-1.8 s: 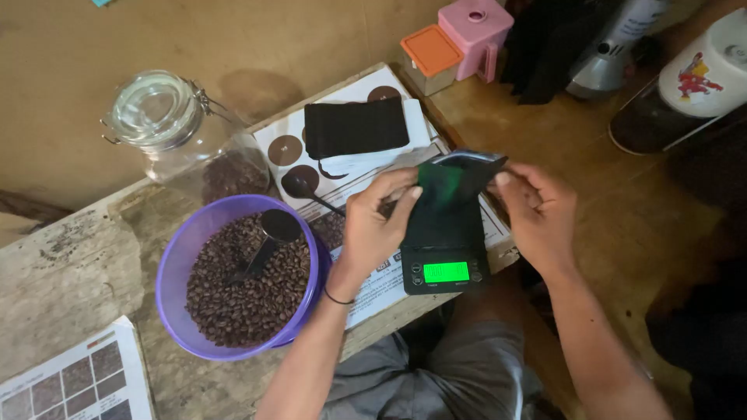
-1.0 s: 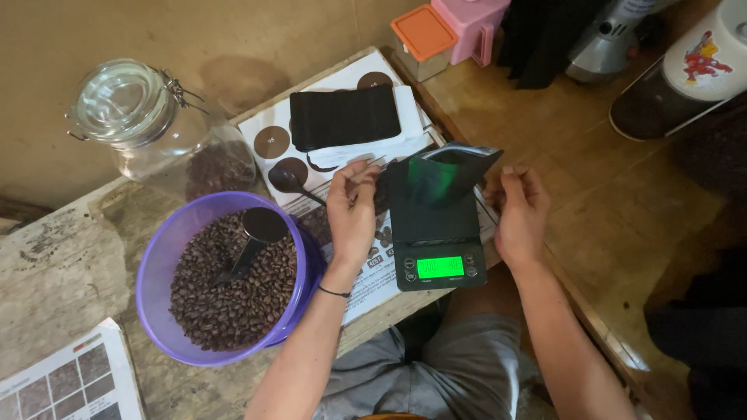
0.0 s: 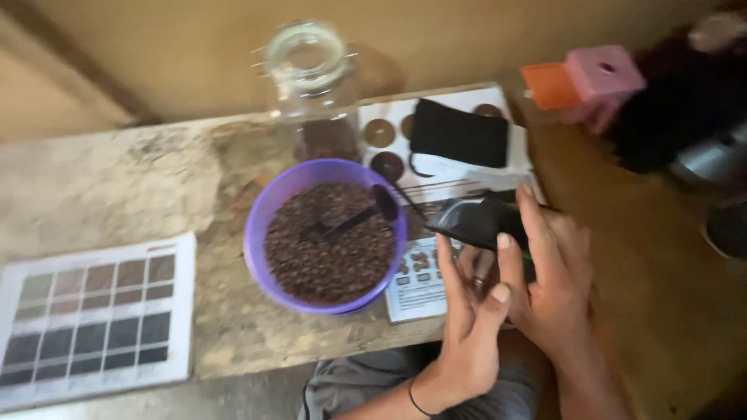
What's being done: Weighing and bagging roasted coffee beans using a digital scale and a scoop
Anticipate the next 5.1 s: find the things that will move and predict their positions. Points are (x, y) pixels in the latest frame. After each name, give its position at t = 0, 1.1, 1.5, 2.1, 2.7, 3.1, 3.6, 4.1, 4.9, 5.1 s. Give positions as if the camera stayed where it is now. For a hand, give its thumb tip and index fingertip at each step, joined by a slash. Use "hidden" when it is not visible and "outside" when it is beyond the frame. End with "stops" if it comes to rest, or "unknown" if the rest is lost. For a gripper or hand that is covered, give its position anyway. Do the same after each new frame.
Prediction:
black stand-up pouch: (481, 222) (393, 227) (396, 226) (418, 222) (552, 219) (565, 217) (562, 216) (547, 215) (569, 226) (573, 217)
left hand: (494, 290)/(440, 235) (408, 304)/(376, 237) (412, 301)/(380, 233) (411, 305)/(370, 229) (522, 211)/(517, 206) (539, 206)/(539, 201) (517, 212)/(535, 194) (472, 203)/(475, 189) (557, 219)/(555, 178) (575, 232)/(570, 203)
right hand: (507, 241)/(521, 193) (404, 232)/(391, 196) (417, 232)/(381, 203) (451, 221)/(446, 176) (598, 217)/(600, 212) (608, 221)/(613, 213) (599, 234)/(603, 220) (604, 226)/(590, 244) (614, 229)/(619, 214) (604, 229)/(595, 237)

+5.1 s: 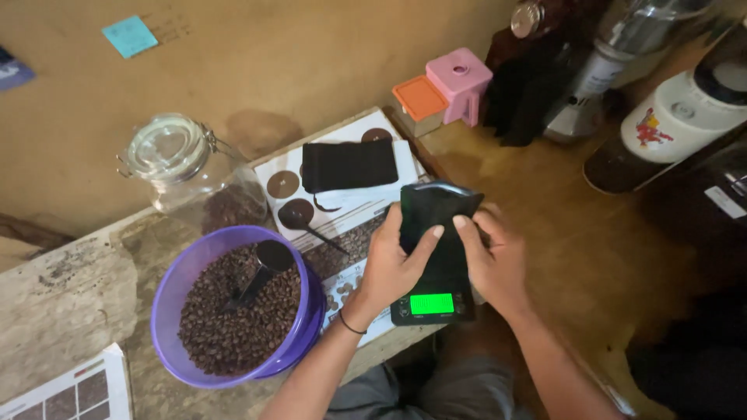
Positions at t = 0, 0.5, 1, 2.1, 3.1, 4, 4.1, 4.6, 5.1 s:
black stand-up pouch: (437, 218) (485, 200) (501, 202) (488, 209) (491, 215) (485, 206) (489, 201) (522, 176) (544, 137)
left hand: (435, 232)/(423, 209) (492, 193)/(488, 181) (508, 167)/(501, 178) (467, 163)/(465, 172) (491, 173)/(487, 181) (474, 163)/(468, 171) (477, 165)/(468, 174) (505, 171)/(498, 169) (537, 129)/(529, 128)
right hand: (460, 221)/(459, 230) (490, 192)/(499, 181) (525, 180)/(531, 188) (519, 175)/(531, 180) (504, 183)/(507, 185) (523, 185)/(527, 186) (526, 182)/(532, 180) (565, 156)/(564, 152) (524, 165)/(560, 156)

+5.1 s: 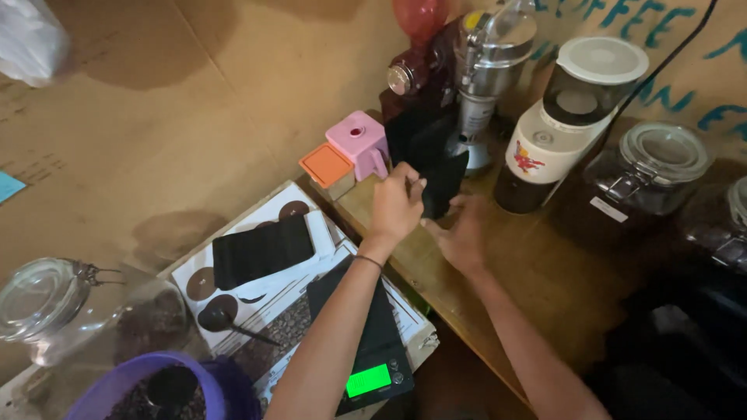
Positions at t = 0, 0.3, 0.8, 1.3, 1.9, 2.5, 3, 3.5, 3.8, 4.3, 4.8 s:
black stand-up pouch: (441, 183) (447, 170) (435, 165) (439, 164) stops
black stand-up pouch: (264, 251) (264, 251) (264, 251) (264, 251) (264, 251) (264, 251) (250, 254) (352, 261) (344, 261) (323, 276) (322, 283)
left hand: (426, 182)/(419, 182) (431, 169)/(428, 172) (418, 169)/(407, 163) (426, 202)/(421, 183) (318, 267)/(294, 244) (281, 287)/(267, 267) (257, 284)/(255, 275) (295, 280)/(300, 279) (297, 285)/(301, 285) (317, 292)/(323, 290) (325, 300)/(323, 296)
right hand: (427, 216)/(457, 199) (430, 208)/(453, 195) (427, 200)/(450, 184) (427, 204)/(449, 187) (356, 229)/(361, 230) (298, 267)/(282, 261) (290, 263)/(279, 260) (369, 230)/(367, 223) (347, 239)/(353, 214) (303, 306)/(297, 295) (308, 312)/(302, 303)

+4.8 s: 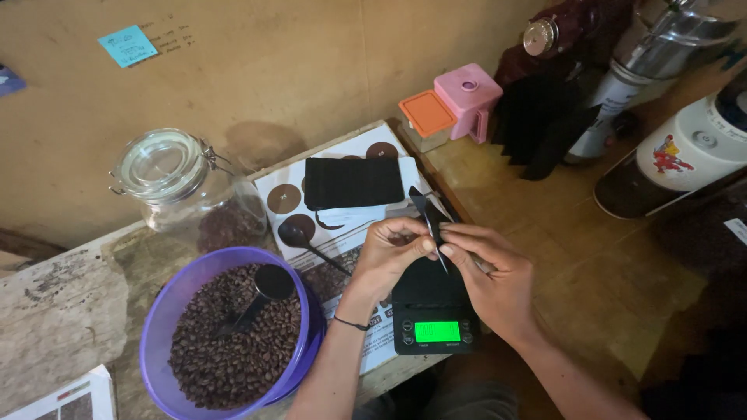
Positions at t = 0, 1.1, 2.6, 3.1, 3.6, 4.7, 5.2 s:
black stand-up pouch: (430, 224) (446, 244) (474, 223) (448, 260) (479, 250) (401, 355) outside
left hand: (437, 241)/(432, 236) (447, 235)/(443, 249) (438, 235)/(446, 229) (420, 213)/(424, 217) (417, 249)/(428, 198) outside/(376, 327) outside/(248, 413)
right hand: (440, 245)/(440, 234) (457, 238)/(463, 245) (465, 248)/(492, 246) (468, 298)/(482, 285) (491, 281)/(517, 277) (396, 418)/(360, 351) outside/(245, 366)

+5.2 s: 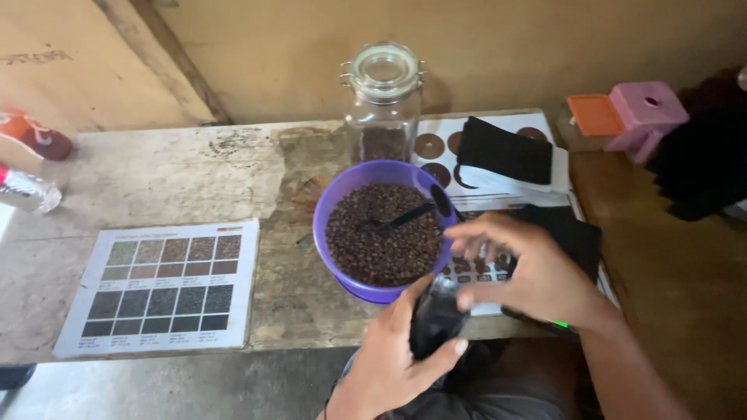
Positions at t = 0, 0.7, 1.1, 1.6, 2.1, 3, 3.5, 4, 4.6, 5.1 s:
black stand-up pouch: (437, 321) (349, 325) (341, 319) (333, 305) (329, 298) (331, 272) (333, 260) (322, 276) (327, 279) (330, 266)
black double-ended coffee scoop: (411, 215) (392, 221) (410, 210) (415, 231) (406, 226) (426, 209) (403, 252) (410, 208) (412, 224) (421, 213)
left hand: (459, 339)/(434, 277) (364, 343)/(351, 290) (365, 340)/(338, 284) (362, 327)/(320, 273) (359, 320)/(316, 264) (362, 292)/(313, 244) (365, 277)/(314, 234) (355, 291)/(304, 243) (360, 295)/(309, 244) (362, 284)/(310, 232)
right hand: (456, 302)/(448, 240) (416, 225)/(388, 219) (436, 218)/(412, 202) (426, 229)/(411, 222) (407, 222)/(400, 216) (425, 218)/(415, 201) (399, 253)/(374, 243) (421, 216)/(403, 200) (410, 221)/(392, 227) (437, 202)/(417, 207)

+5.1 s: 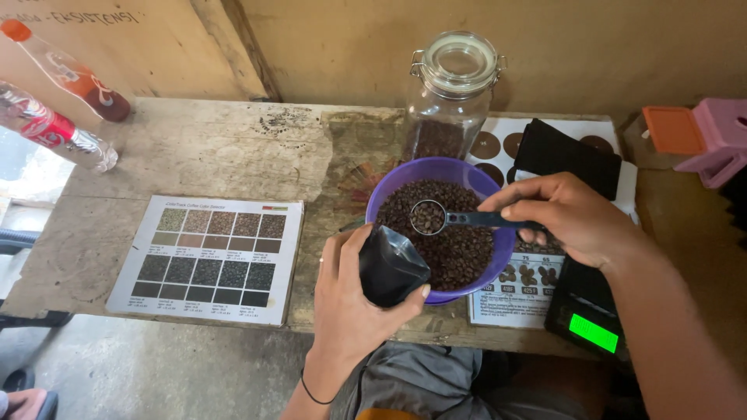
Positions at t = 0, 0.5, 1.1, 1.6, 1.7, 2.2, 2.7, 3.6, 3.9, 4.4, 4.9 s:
black stand-up pouch: (391, 267) (396, 262) (395, 269) (392, 272) (392, 272) (393, 273) (393, 266) (391, 281) (395, 289) (413, 301) (396, 296)
black double-ended coffee scoop: (479, 218) (464, 253) (471, 237) (481, 202) (472, 221) (479, 216) (503, 212) (484, 214) (471, 217) (472, 227) (452, 227)
left hand: (422, 289)/(373, 230) (426, 279)/(379, 225) (428, 286)/(375, 230) (426, 290)/(372, 233) (426, 292)/(371, 234) (426, 293)/(373, 233) (425, 287)/(373, 229) (425, 299)/(370, 244) (431, 305)/(376, 253) (452, 321)/(395, 268) (431, 312)/(378, 263)
right hand: (506, 212)/(481, 214) (479, 272)/(446, 260) (492, 235)/(500, 217) (488, 210)/(500, 200) (473, 232)/(481, 220) (487, 213)/(497, 206) (533, 211)/(550, 202) (490, 215)/(486, 188) (473, 215)/(469, 182) (489, 224)/(475, 209) (479, 222)/(459, 224)

